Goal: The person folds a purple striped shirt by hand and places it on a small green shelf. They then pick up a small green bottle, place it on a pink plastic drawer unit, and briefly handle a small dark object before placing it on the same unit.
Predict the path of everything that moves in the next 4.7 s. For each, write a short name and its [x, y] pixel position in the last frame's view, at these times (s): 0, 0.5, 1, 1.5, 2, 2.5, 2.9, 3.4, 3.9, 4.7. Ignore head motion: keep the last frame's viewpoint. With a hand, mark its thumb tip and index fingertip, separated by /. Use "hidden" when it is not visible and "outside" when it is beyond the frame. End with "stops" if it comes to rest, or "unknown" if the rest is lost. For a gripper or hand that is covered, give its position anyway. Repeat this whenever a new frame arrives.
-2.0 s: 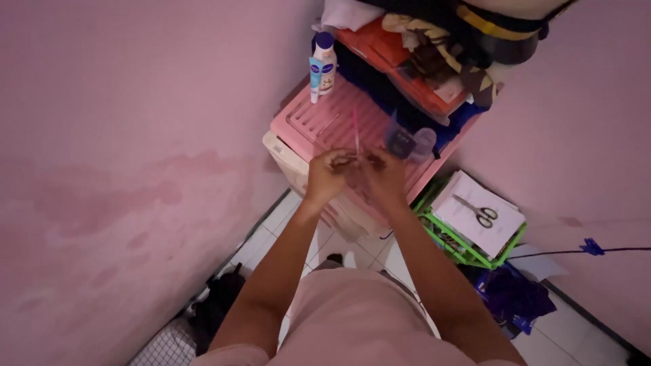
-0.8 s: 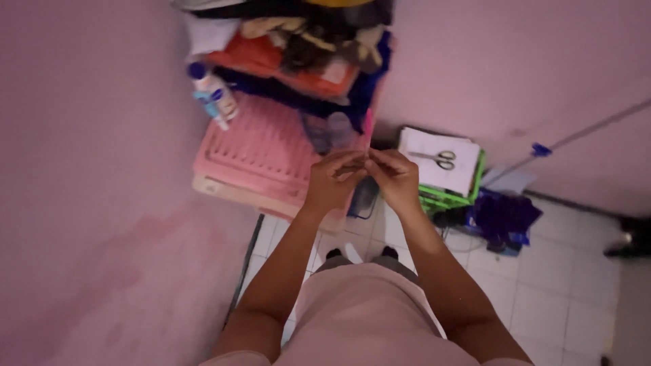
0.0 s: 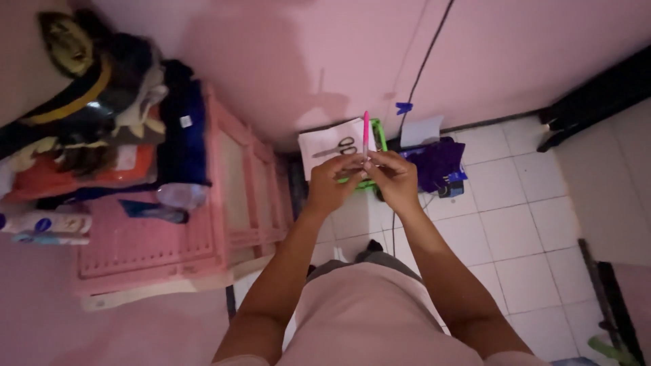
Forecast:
pink pen: [366, 134] [391, 127] [388, 116] [383, 120] [379, 138] [376, 160] [382, 164] [385, 157] [384, 152] [380, 148]
left hand: [364, 175]/[360, 155] [394, 165]/[390, 145] [382, 149]/[382, 129] [377, 144]/[379, 125] [374, 149]/[374, 134] [375, 164]/[372, 155] [382, 161]/[379, 158] [385, 156]/[385, 153] [386, 159]/[388, 149] [384, 166]/[389, 149]
right hand: [364, 167]/[368, 153] [392, 156]/[398, 144] [383, 141]/[389, 129] [377, 137]/[383, 127] [375, 145]/[380, 136] [374, 161]/[377, 155] [380, 162]/[383, 159] [387, 158]/[389, 158] [386, 155]/[387, 152] [390, 143]/[389, 142]

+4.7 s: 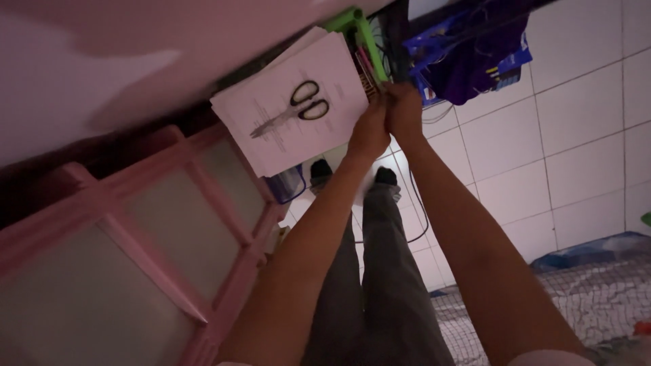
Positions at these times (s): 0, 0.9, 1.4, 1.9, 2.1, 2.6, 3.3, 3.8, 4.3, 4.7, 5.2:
purple striped shirt: [474, 53] [474, 53] [476, 67] [516, 68] [514, 148] [462, 265] outside outside outside outside outside
left hand: [382, 130]/[386, 92] [443, 150]/[447, 122] [460, 93]/[470, 79] [477, 111]/[483, 111] [491, 175]/[506, 166] [512, 305]/[482, 243] outside/[338, 343] outside outside outside outside
right hand: [388, 87]/[385, 82] [449, 131]/[462, 115] [470, 91]/[495, 68] [473, 119]/[509, 100] [477, 170]/[544, 149] [461, 229]/[470, 215] [357, 328]/[357, 305] outside outside outside outside

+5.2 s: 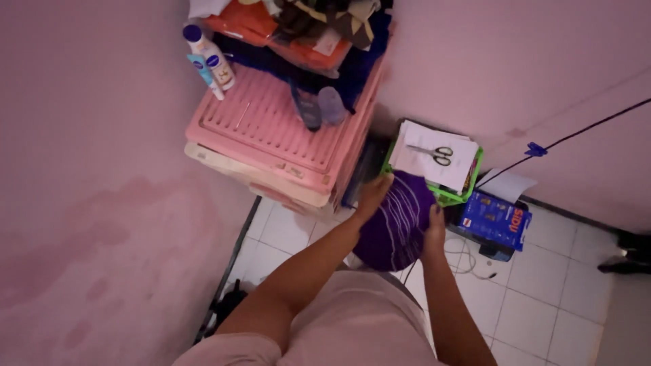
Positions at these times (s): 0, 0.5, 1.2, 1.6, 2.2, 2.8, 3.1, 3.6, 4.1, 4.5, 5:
purple striped shirt: [395, 222] [385, 213] [388, 215] [360, 199] [301, 197] [323, 175] [328, 164] [348, 112] [340, 156] [277, 167] [234, 152]
left hand: [393, 179]/[391, 182] [381, 168]/[387, 169] [385, 199]/[380, 173] [345, 188]/[334, 162] [298, 195]/[300, 165] [345, 169]/[341, 128] [335, 193]/[334, 154] [371, 134]/[363, 102] [337, 201]/[348, 181] [252, 191]/[256, 177] [195, 161]/[200, 146]
right hand: [427, 197]/[424, 197] [404, 191]/[403, 182] [386, 219]/[414, 171] [362, 191]/[373, 150] [310, 206]/[317, 173] [332, 135]/[355, 124] [317, 174]/[350, 148] [345, 100]/[361, 81] [335, 165]/[344, 177] [254, 183]/[249, 158] [216, 155]/[221, 120]

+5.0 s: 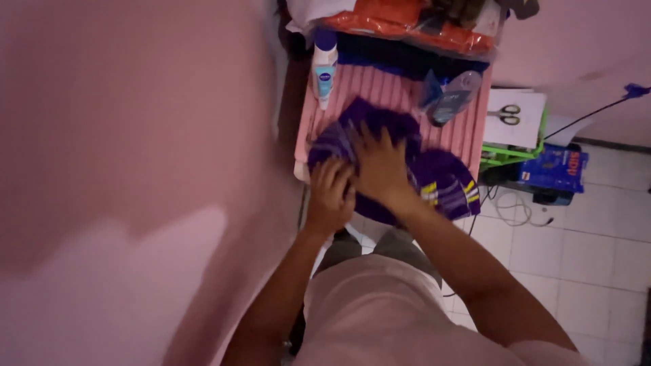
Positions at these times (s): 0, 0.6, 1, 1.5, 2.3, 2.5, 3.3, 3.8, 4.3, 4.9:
purple striped shirt: [387, 165] [366, 155] [348, 174] [408, 169] [529, 201] [559, 211] [578, 195] [561, 148] [555, 145] [561, 128]
left hand: [352, 185]/[353, 167] [349, 180]/[344, 152] [336, 217]/[321, 197] [401, 224]/[396, 201] [562, 247]/[574, 225] [571, 246]/[589, 223] [578, 219]/[568, 181] [559, 159]/[542, 155] [558, 153]/[553, 140] [568, 133]/[563, 120]
right hand: [354, 171]/[352, 131] [346, 143]/[347, 118] [310, 183]/[296, 165] [403, 181]/[394, 165] [544, 213]/[546, 200] [579, 224]/[573, 218] [584, 200]/[587, 196] [570, 149]/[574, 141] [546, 142]/[540, 147] [551, 126]/[546, 128]

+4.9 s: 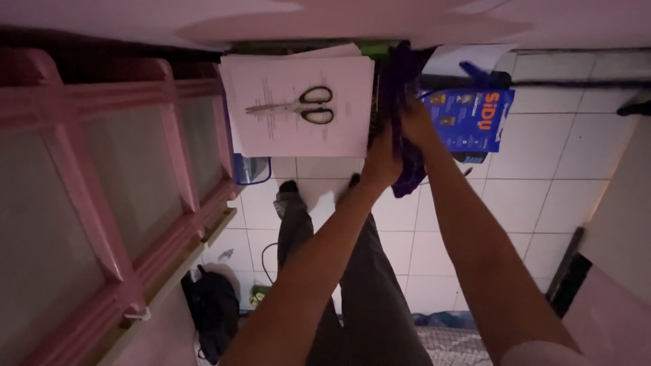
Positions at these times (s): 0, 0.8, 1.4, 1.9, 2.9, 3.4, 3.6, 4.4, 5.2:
purple striped shirt: [404, 120] [337, 167] [273, 171] [323, 166] [308, 166] [286, 170] [320, 168] [373, 164] [392, 161]
left hand: [399, 144]/[397, 115] [322, 177]/[319, 158] [253, 187]/[250, 169] [304, 172]/[303, 161] [283, 172]/[277, 159] [267, 178]/[259, 165] [304, 168]/[298, 159] [359, 174]/[356, 159] [377, 174]/[375, 175]
right hand: [398, 108]/[398, 107] [352, 149]/[358, 149] [294, 155]/[303, 151] [342, 153]/[343, 153] [329, 155]/[331, 153] [313, 158]/[316, 154] [337, 154]/[350, 156] [386, 160]/[385, 162] [394, 153]/[396, 155]

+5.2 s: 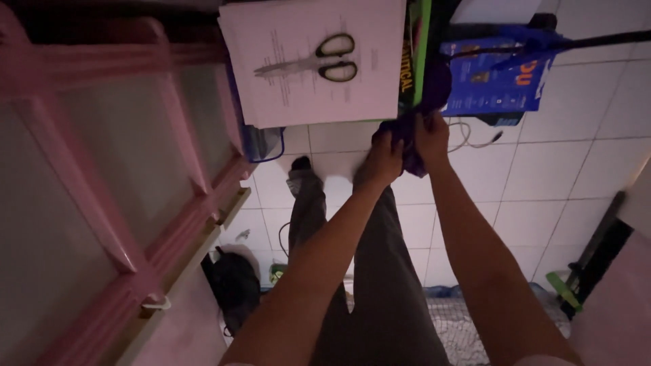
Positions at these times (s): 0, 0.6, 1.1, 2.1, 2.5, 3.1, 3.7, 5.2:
purple striped shirt: [415, 124] [356, 148] [252, 161] [229, 117] [237, 125] [233, 103] [276, 148] [415, 135]
left hand: [400, 139]/[396, 141] [333, 147]/[329, 145] [242, 164]/[240, 164] [236, 98]/[228, 76] [238, 110]/[231, 90] [237, 70]/[226, 59] [250, 133]/[256, 133] [402, 127]/[398, 130]
right hand: [417, 115]/[419, 117] [364, 146]/[373, 145] [240, 157]/[259, 155] [226, 143]/[228, 128] [234, 142]/[232, 134] [224, 111]/[231, 116] [280, 157]/[284, 146] [415, 143]/[419, 137]

